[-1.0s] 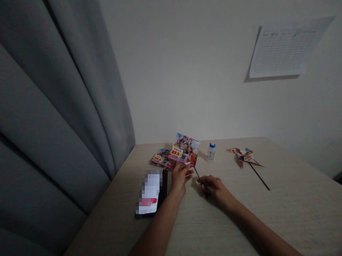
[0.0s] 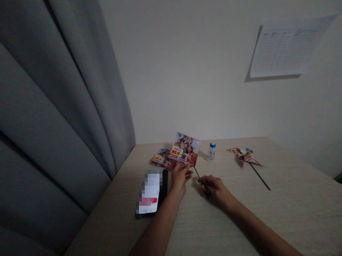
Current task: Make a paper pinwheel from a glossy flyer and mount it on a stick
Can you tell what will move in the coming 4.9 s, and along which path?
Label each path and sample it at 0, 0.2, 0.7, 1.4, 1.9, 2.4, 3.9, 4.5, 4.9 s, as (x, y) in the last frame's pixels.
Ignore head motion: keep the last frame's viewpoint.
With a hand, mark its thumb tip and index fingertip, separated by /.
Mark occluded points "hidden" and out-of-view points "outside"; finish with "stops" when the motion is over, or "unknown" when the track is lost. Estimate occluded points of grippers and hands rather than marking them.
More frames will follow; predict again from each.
square glossy flyer sheet: (185, 149) (185, 149) (185, 148) (185, 149) (185, 148) (187, 149) (188, 157) (187, 158) (187, 152)

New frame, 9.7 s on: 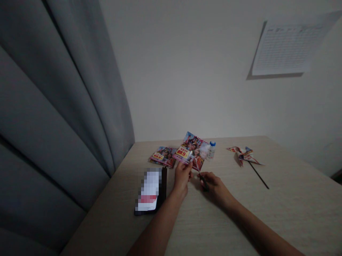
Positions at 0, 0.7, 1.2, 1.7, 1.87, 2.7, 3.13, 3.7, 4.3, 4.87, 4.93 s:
square glossy flyer sheet: (192, 150) (193, 151) (194, 151) (193, 151) (193, 151) (194, 151) (194, 151) (195, 154) (191, 153) (197, 161) (197, 161)
black-handled scissors: (201, 176) (202, 175) (202, 174) (201, 174) (201, 174) (202, 174) (202, 174) (202, 176) (211, 164) (214, 162) (213, 162)
right hand: (200, 180)/(197, 177) (200, 179)/(198, 176) (200, 179)/(198, 177) (200, 180)/(198, 177) (200, 179)/(198, 176) (201, 179)/(199, 177) (201, 179)/(199, 177) (201, 179)/(197, 176) (211, 173)/(209, 165) (216, 171)/(214, 162) (216, 171)/(214, 163)

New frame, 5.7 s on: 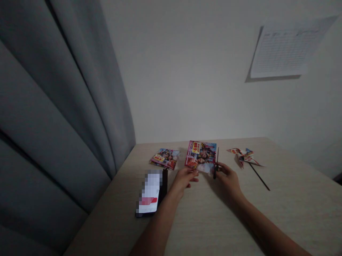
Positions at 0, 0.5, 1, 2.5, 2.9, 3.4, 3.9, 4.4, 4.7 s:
square glossy flyer sheet: (201, 156) (200, 158) (202, 157) (185, 149) stops
black-handled scissors: (216, 164) (214, 166) (214, 166) (203, 175) (201, 177) stops
left hand: (199, 171)/(197, 172) (199, 169)/(197, 171) (200, 170)/(198, 171) (188, 162)/(185, 163) stops
right hand: (213, 170)/(214, 164) (209, 171)/(210, 165) (209, 170)/(211, 165) (202, 180)/(202, 180) (200, 183)/(200, 182) stops

